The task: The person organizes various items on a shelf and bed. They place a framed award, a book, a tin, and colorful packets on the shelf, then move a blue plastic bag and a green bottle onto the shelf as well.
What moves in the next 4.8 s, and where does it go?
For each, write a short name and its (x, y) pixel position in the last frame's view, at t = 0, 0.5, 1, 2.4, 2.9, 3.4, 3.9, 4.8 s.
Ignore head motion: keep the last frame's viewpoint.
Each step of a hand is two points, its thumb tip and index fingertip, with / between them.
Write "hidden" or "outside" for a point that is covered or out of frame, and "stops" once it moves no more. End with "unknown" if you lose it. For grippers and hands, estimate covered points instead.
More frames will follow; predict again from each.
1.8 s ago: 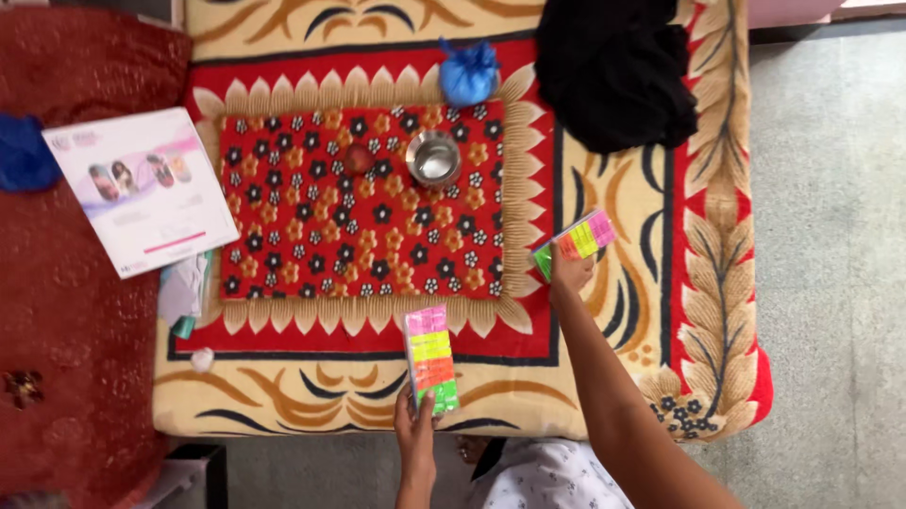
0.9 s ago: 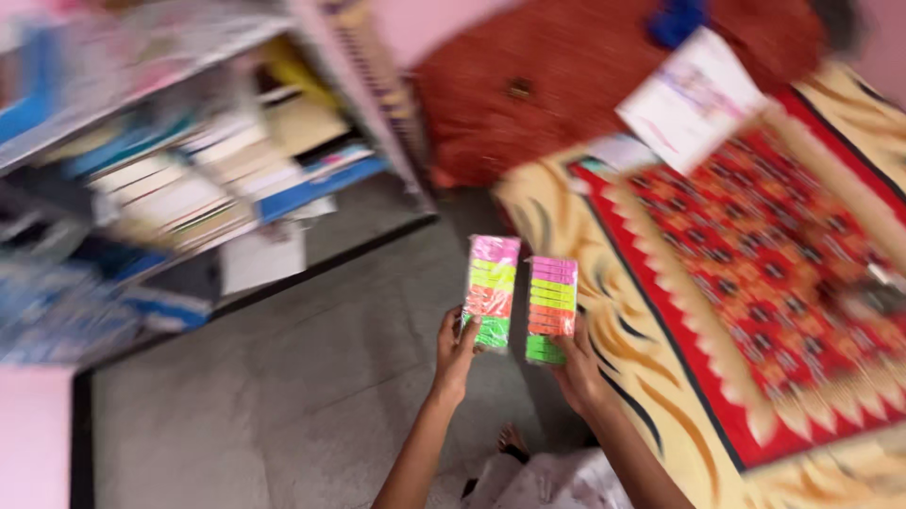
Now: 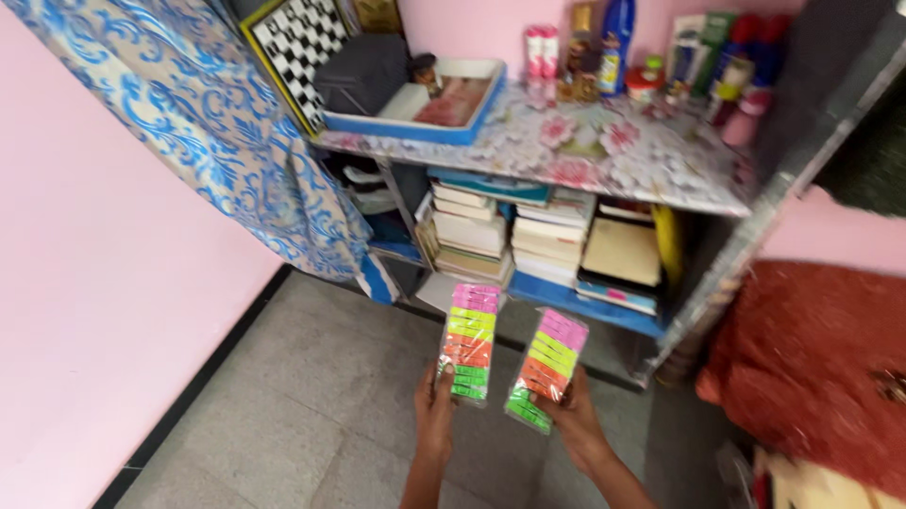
packet of neon clothes pegs: (469, 342) (425, 184) (410, 68) (403, 3) outside outside outside outside
packet of neon clothes pegs: (546, 369) (482, 226) (460, 83) outside outside outside outside outside
left hand: (450, 370)/(457, 362) (411, 223)/(419, 222) (410, 120)/(414, 119) (428, 59)/(418, 47) (341, 15)/(340, 23) (349, 27)/(348, 38) (329, 18)/(323, 18) outside
right hand: (535, 399)/(555, 363) (502, 244)/(516, 241) (487, 125)/(501, 109) (433, 62)/(447, 39) (360, 41)/(365, 26) (371, 40)/(374, 16) stops

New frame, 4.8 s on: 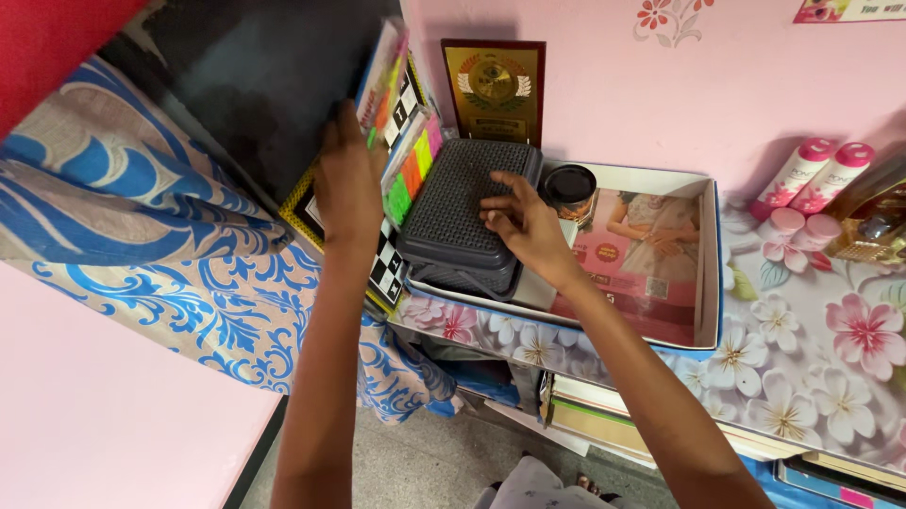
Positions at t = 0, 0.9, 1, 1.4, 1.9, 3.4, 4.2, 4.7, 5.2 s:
packet of neon clothes pegs: (382, 85) (408, 121) (413, 121) (404, 122) stops
left hand: (380, 143)/(350, 107) (391, 161)/(378, 120) (386, 162)/(392, 125) (387, 159)/(394, 127) (338, 198)/(348, 156) outside outside outside outside
right hand: (495, 215)/(495, 175) (495, 216)/(487, 190) (496, 218)/(488, 193) (509, 240)/(501, 211) (625, 305)/(617, 263) unknown

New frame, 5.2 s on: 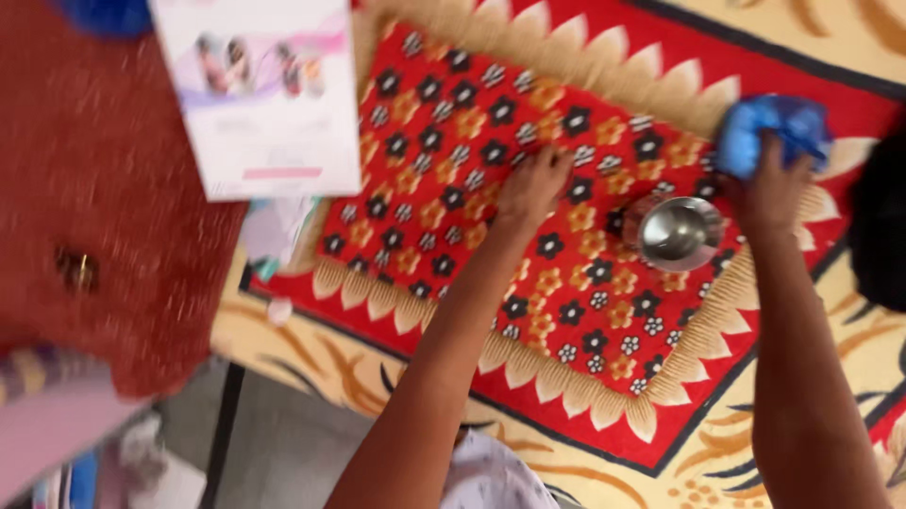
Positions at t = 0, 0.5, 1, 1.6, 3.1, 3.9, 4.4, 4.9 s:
red apple: (502, 258) (487, 348) (389, 483) outside outside outside outside outside
knotted light blue plastic bag: (772, 137) (583, 356) (436, 416) outside outside outside outside outside
left hand: (549, 192)/(562, 156) (502, 355)/(481, 325) (419, 482)/(347, 467) outside outside outside outside outside
right hand: (720, 181)/(770, 131) (580, 373)/(593, 342) (461, 428)/(442, 363) outside outside outside outside outside

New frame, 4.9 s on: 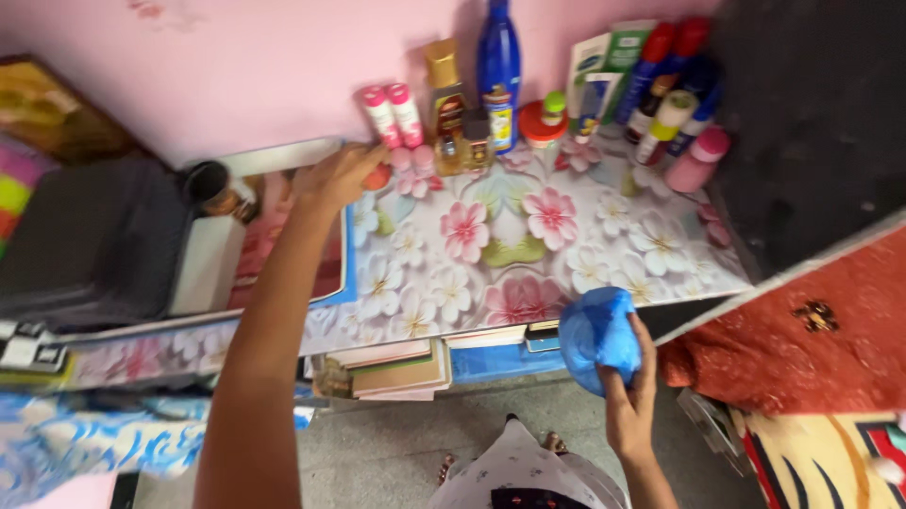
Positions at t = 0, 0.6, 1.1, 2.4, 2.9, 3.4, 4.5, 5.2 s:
red apple: (374, 174) (348, 161) stops
knotted light blue plastic bag: (600, 339) (543, 319) (193, 401) (23, 124) (64, 126) (215, 190) (255, 190) (277, 189)
left hand: (363, 181)/(381, 157) (466, 241)/(462, 201) (274, 379)/(224, 338) (81, 223)/(37, 191) (109, 222)/(76, 199) (139, 220)/(124, 193) (272, 201)/(282, 180) (283, 214)/(277, 170)
right hand: (602, 364)/(629, 317) (557, 340)/(584, 289) (292, 400)/(274, 350) (133, 137)/(101, 125) (185, 140)/(159, 129) (296, 210)/(271, 200) (361, 315)/(326, 267) (531, 282)/(528, 257)

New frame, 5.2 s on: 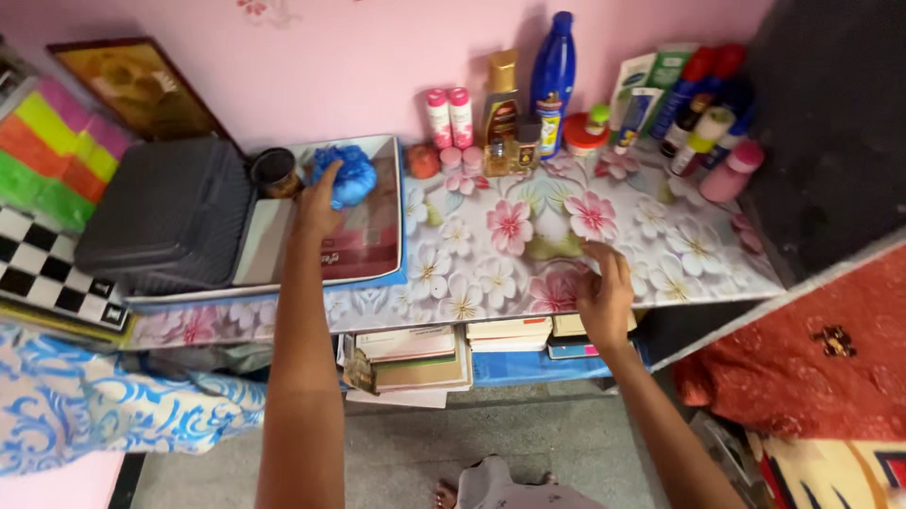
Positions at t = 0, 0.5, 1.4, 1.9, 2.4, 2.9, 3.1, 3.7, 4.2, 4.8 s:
brown hair claw clip: (832, 341) (832, 341) (832, 341) (832, 341) (832, 341) (832, 341) (832, 341) (832, 341) (885, 391) outside
left hand: (337, 204)/(337, 162) (338, 195)/(337, 158) (531, 263)/(525, 230) (536, 302)/(541, 272) (536, 305)/(531, 260) (708, 433)/(732, 408) (748, 430)/(766, 415) (697, 383)/(700, 376) (712, 356)/(708, 354) (858, 423)/(856, 410)
right hand: (584, 271)/(584, 247) (580, 271)/(573, 252) (559, 308)/(554, 291) (538, 326)/(549, 293) (654, 431)/(690, 391) (832, 476)/(891, 459) (879, 483)/outside (746, 298)/(771, 275) (747, 324)/(747, 306) (844, 437)/(837, 437)

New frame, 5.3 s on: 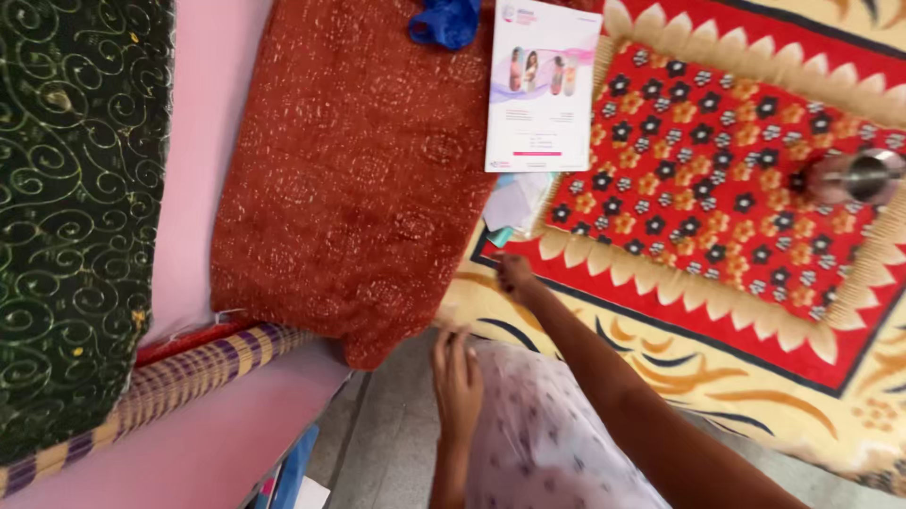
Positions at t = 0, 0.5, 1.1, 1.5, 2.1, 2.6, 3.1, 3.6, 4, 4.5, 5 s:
long green comb: (500, 235) (526, 235) (547, 221) (624, 230) (410, 417) outside outside outside outside outside outside
small beige comb: hidden hidden (564, 239) (530, 272) (417, 395) outside outside outside outside outside outside
left hand: (470, 350)/(467, 329) (493, 396)/(498, 380) (555, 270)/(547, 258) (530, 275)/(523, 274) (427, 414)/(410, 387) outside outside outside outside outside outside
right hand: (498, 249)/(486, 249) (523, 224)/(528, 241) (528, 247)/(545, 253) (632, 264)/(631, 281) (465, 436)/(470, 442) outside outside outside outside outside outside

